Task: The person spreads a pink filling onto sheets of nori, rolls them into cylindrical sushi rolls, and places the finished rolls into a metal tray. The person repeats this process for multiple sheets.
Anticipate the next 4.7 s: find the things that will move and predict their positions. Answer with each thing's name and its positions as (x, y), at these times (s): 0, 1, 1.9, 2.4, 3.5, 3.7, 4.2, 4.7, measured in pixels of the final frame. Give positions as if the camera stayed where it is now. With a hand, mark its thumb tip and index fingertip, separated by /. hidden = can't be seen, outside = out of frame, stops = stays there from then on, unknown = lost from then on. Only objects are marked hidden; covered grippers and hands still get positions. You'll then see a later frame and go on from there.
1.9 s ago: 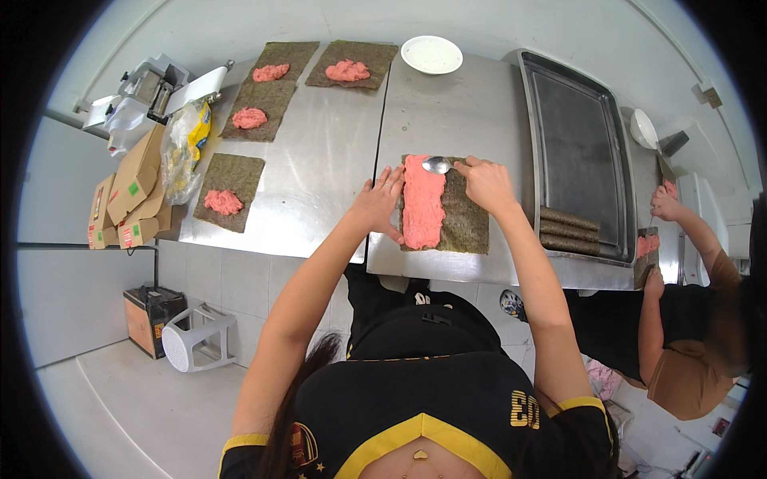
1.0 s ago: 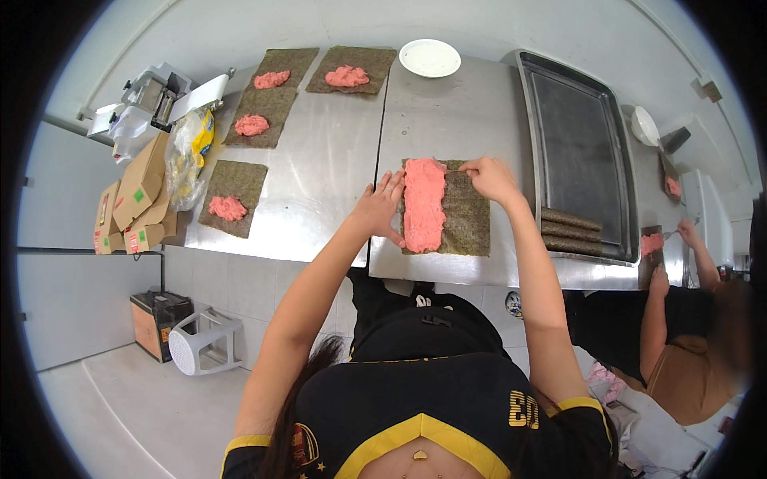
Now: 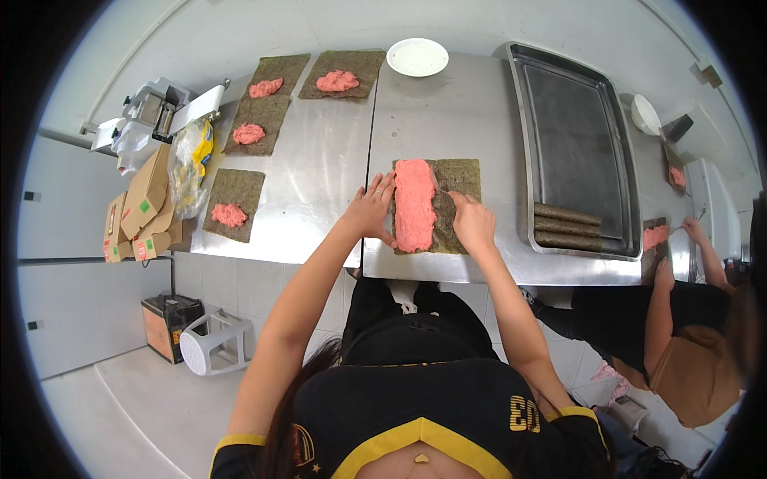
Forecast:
metal spoon: (440, 187) (450, 245) (436, 228) (427, 259) (428, 219) (438, 192) (450, 206) (445, 191)
right hand: (462, 207)/(452, 194) (476, 266)/(468, 252) (469, 250)/(455, 236) (461, 279)/(446, 265) (460, 234)/(448, 225) (467, 211)/(455, 199) (469, 231)/(462, 220) (458, 209)/(457, 202)

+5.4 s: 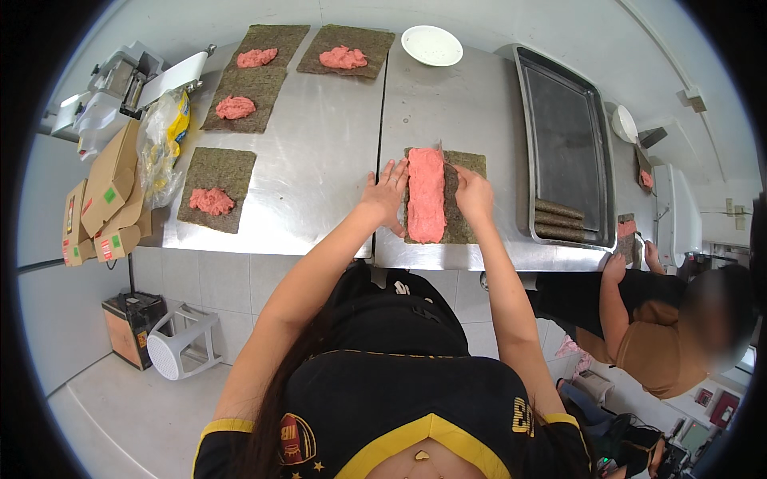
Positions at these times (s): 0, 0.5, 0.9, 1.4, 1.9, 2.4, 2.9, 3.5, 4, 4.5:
metal spoon: (443, 156) (425, 154) (433, 155) (419, 161) (423, 170) (417, 161) (432, 181) (435, 180) (433, 172) (435, 161)
right hand: (462, 176)/(457, 166) (440, 182)/(436, 163) (449, 184)/(446, 165) (438, 189)/(432, 172) (439, 200)/(436, 182) (440, 187)/(433, 173) (459, 199)/(450, 191) (443, 213)/(442, 194) (463, 187)/(451, 177) (469, 162)/(452, 157)

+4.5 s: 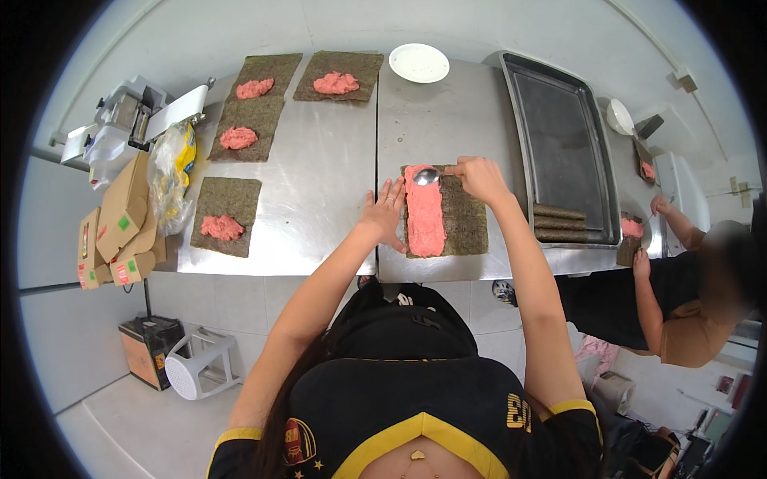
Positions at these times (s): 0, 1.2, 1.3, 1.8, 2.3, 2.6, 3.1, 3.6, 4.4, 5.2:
metal spoon: (431, 176) (447, 166) (440, 170) (437, 178) (425, 170) (422, 173) (444, 174) (441, 187) (430, 221) (424, 229)
right hand: (465, 174)/(448, 171) (470, 175)/(467, 172) (465, 178)/(461, 175) (465, 187)/(461, 183) (444, 181)/(446, 180) (442, 185)/(443, 184) (465, 182)/(465, 181) (468, 196)/(456, 190) (458, 233)/(451, 230) (450, 245)/(447, 240)

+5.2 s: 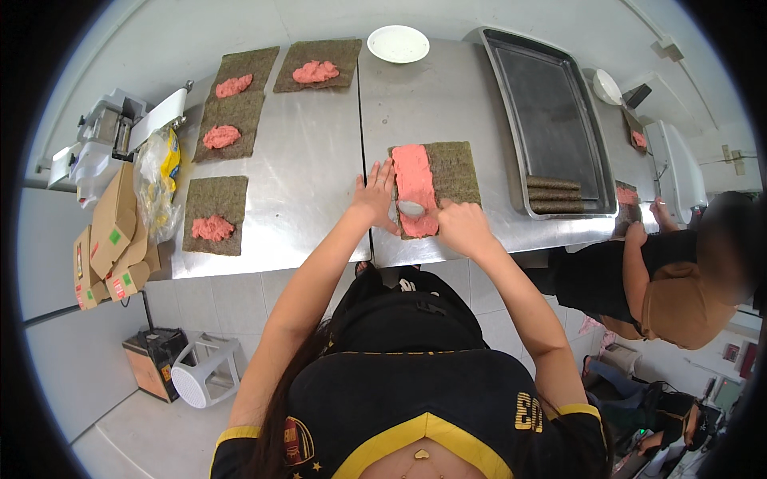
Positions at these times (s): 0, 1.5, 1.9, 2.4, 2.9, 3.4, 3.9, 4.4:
metal spoon: (417, 210) (440, 230) (437, 234) (423, 197) (418, 158) (430, 225) (420, 222) (428, 160)
right hand: (445, 224)/(441, 219) (464, 237)/(465, 236) (471, 238)/(456, 232) (457, 198)/(438, 192) (449, 167)/(435, 161) (465, 220)/(448, 218) (455, 225)/(439, 221) (456, 167)/(444, 163)

